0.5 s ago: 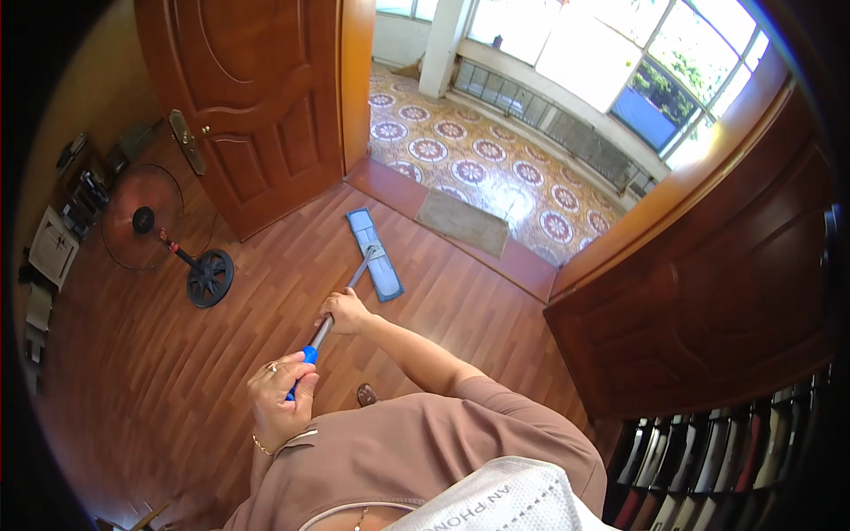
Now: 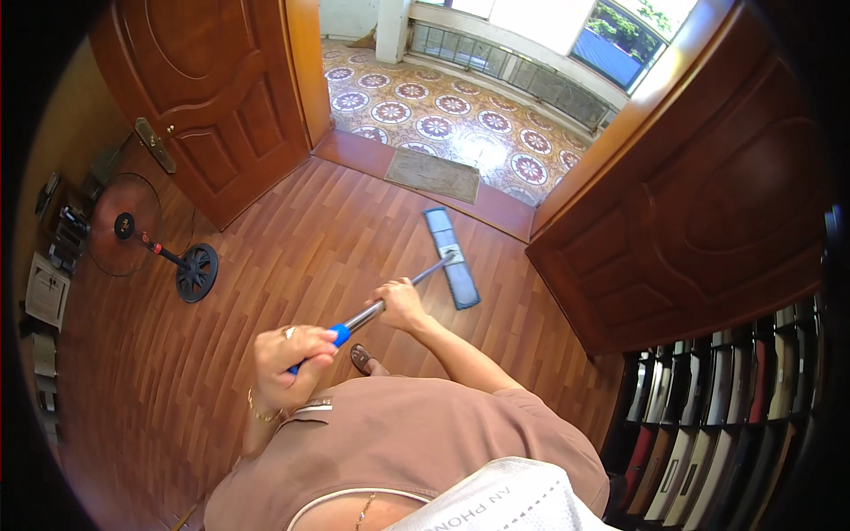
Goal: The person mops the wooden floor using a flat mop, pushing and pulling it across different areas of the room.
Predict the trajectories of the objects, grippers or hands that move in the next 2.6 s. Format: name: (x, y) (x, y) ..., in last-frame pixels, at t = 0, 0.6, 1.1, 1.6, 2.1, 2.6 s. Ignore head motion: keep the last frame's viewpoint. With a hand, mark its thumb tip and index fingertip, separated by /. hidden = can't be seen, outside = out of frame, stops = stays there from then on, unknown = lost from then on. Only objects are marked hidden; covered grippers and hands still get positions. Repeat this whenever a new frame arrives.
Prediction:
flat mop with blue head: (414, 280) (545, 437) (535, 479) (494, 448) (395, 380) (435, 358)
left hand: (329, 355)/(327, 351) (535, 427)/(518, 419) (574, 493)/(552, 474) (488, 517)/(459, 476) outside/(248, 520) (312, 491)/(299, 461)
right hand: (371, 309)/(376, 306) (516, 391)/(519, 404) (515, 465)/(513, 475) (468, 418)/(475, 419) (341, 375)/(346, 368) (389, 346)/(389, 343)

